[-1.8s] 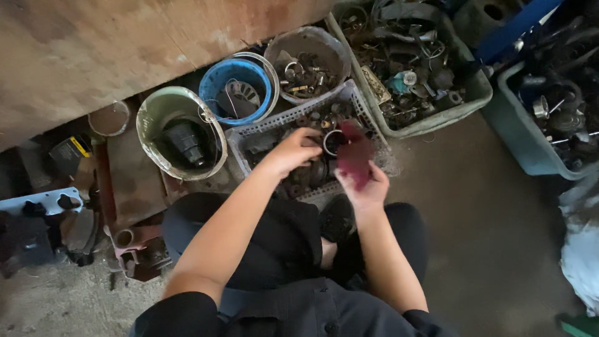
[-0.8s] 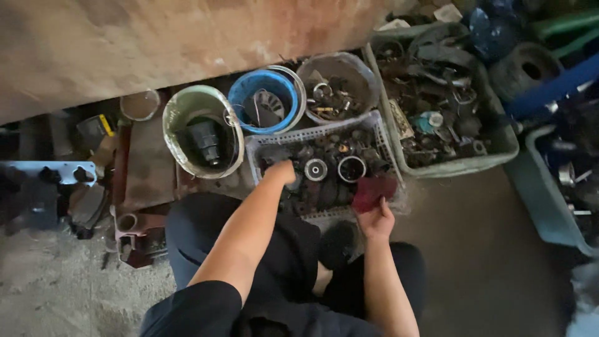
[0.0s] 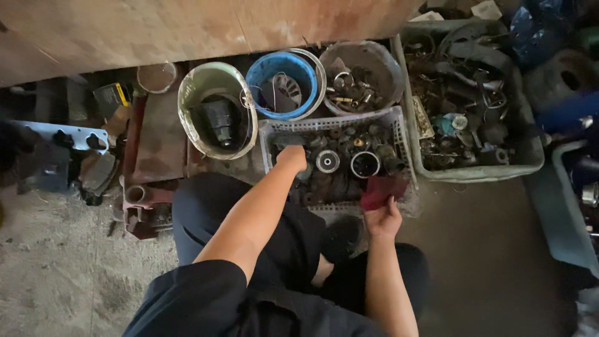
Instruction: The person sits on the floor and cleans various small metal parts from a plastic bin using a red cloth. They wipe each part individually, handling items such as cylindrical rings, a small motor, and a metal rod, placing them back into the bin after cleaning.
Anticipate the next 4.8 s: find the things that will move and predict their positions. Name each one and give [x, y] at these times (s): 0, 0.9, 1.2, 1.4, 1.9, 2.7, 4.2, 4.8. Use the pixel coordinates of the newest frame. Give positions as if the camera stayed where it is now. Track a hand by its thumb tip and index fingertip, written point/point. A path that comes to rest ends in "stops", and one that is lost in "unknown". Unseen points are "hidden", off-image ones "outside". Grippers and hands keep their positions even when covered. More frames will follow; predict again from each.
red cloth: [383, 191] [383, 191] [390, 188] [393, 184] [375, 155] [375, 182] [365, 186] [379, 176]
grey cylindrical bushing: [304, 171] [331, 127] [338, 121] [347, 131] [360, 150] [371, 169] [363, 166] [364, 163]
left hand: [299, 166]/[296, 165] [329, 122]/[332, 111] [325, 121]/[339, 105] [338, 138]/[347, 114] [366, 143]/[363, 138] [360, 183]/[381, 164] [355, 180]/[375, 160] [377, 162]/[369, 159]
right hand: [394, 196]/[389, 181] [396, 196]/[390, 180] [401, 195]/[395, 178] [405, 192]/[406, 175] [371, 173]/[370, 157] [388, 169]/[375, 160] [382, 171]/[371, 161] [389, 175]/[384, 167]

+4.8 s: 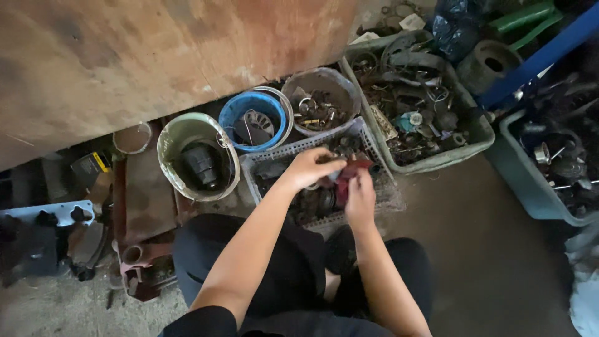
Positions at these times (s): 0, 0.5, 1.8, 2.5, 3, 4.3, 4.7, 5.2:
grey cylindrical bushing: [332, 168] [326, 154] [333, 162] [325, 157] [327, 163] [335, 166] [338, 168] [342, 171]
left hand: [342, 164]/[336, 164] [316, 142]/[329, 147] [324, 155]/[332, 150] [328, 167]/[331, 145] [335, 178]/[337, 145] [328, 149]/[348, 146] [327, 152]/[337, 168] [345, 181]/[344, 154]
right hand: [357, 175]/[351, 168] [364, 177]/[361, 165] [345, 185]/[340, 175] [370, 180]/[373, 172] [346, 190]/[339, 175] [350, 182]/[349, 175] [340, 190]/[335, 179] [357, 175]/[348, 165]

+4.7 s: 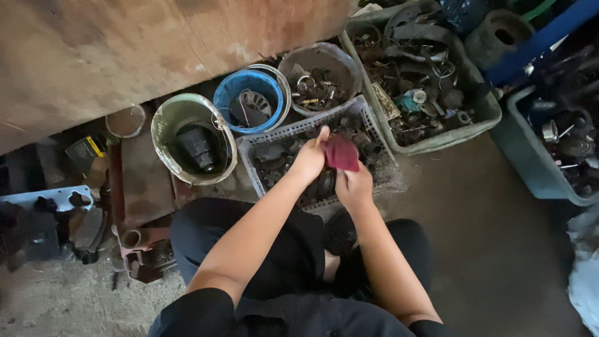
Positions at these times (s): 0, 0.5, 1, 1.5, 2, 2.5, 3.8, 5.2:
red cloth: [341, 153] [352, 152] [322, 152] [336, 160] [331, 156] [347, 176] [343, 182] [338, 186]
grey cylindrical bushing: [337, 147] [341, 150] [330, 145] [323, 142] hidden hidden hidden hidden
left hand: [326, 129]/[337, 146] [344, 160]/[343, 132] [306, 129]/[319, 140] [307, 123]/[328, 133] [321, 130]/[318, 155] [285, 140]/[288, 136] [299, 139]/[294, 133] [341, 122]/[329, 122]
right hand: [339, 169]/[334, 158] [357, 154]/[348, 144] [330, 167]/[326, 151] [335, 169]/[329, 155] [331, 170]/[331, 173] [349, 180]/[346, 175] [362, 176]/[352, 166] [359, 177]/[351, 167]

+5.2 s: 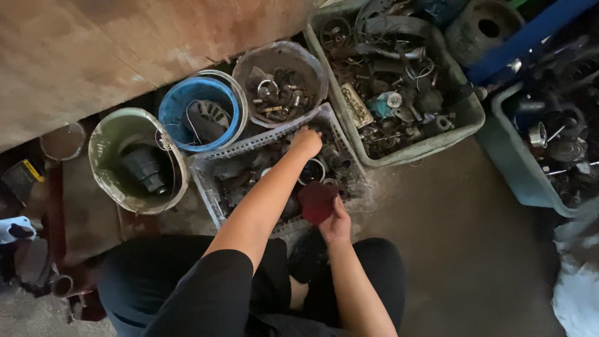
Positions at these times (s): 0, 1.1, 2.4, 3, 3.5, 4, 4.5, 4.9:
red cloth: [317, 201] [328, 198] [239, 184] [319, 217] [317, 206] [320, 202] [304, 197] [284, 214]
small metal part with pale round cap: hidden [278, 169] [272, 190] [282, 195] [281, 193] [280, 190] [285, 198] [281, 202]
left hand: [319, 132]/[307, 131] [290, 173]/[281, 163] [277, 197]/[272, 178] [291, 203]/[288, 185] [280, 191]/[282, 180] [279, 188]/[280, 179] [281, 188]/[289, 189] [272, 183]/[284, 197]
right hand: [336, 197]/[328, 185] [344, 198]/[332, 186] [348, 199]/[340, 188] [331, 210]/[321, 199] [322, 205]/[326, 194] [325, 205]/[324, 194] [310, 210]/[309, 201] [294, 223]/[287, 216]

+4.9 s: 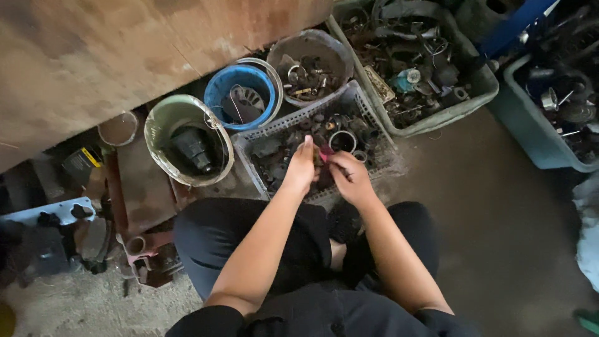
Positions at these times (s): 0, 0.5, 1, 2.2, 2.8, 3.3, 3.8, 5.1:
red cloth: [326, 154] [330, 172] [332, 182] [359, 147] [327, 122] [323, 125] [335, 121] [332, 142]
small metal part with pale round cap: [316, 155] [318, 157] [320, 158] [316, 141] [310, 143] [324, 145] [313, 144] [320, 142]
left hand: [307, 137]/[318, 151] [318, 139]/[316, 137] [321, 157]/[323, 148] [319, 146]/[316, 130] [317, 147]/[311, 135] [324, 150]/[324, 136] [312, 143]/[316, 128] [320, 149]/[316, 128]
right hand: [333, 165]/[327, 159] [333, 170]/[327, 162] [339, 180]/[329, 167] [361, 160]/[359, 146] [335, 157]/[323, 139] [344, 146]/[340, 131] [335, 157]/[329, 137] [337, 149]/[334, 136]

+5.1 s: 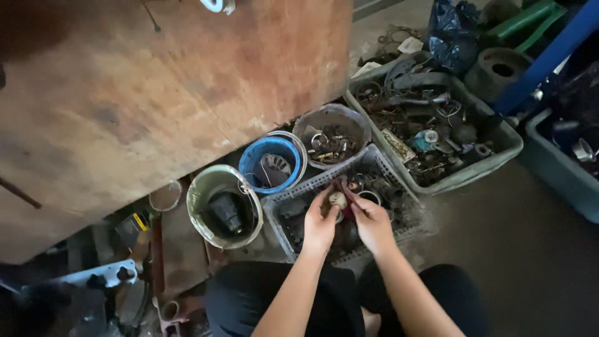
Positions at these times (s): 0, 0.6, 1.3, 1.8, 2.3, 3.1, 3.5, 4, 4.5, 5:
red cloth: [348, 198] [348, 186] [350, 186] [342, 179] [333, 184] [333, 181] [326, 180] [329, 181] [351, 180] [350, 214]
small metal part with pale round cap: [337, 199] [335, 197] [339, 199] hidden hidden [331, 200] [323, 199] [326, 196] [328, 193] [321, 190]
left hand: [337, 206]/[332, 187] [334, 205]/[331, 186] [340, 209]/[334, 185] [335, 208]/[329, 184] [330, 203]/[319, 180] [336, 210]/[322, 182] [332, 207]/[314, 178] [332, 205]/[313, 178] [328, 200]/[311, 179] [320, 196]/[306, 177]
right hand: [354, 205]/[350, 193] [351, 209]/[348, 192] [358, 211]/[350, 192] [358, 216]/[340, 195] [353, 218]/[336, 202] [352, 211]/[343, 198] [351, 214]/[338, 199] [352, 205]/[346, 194] [379, 195]/[379, 180] [372, 209]/[362, 203]

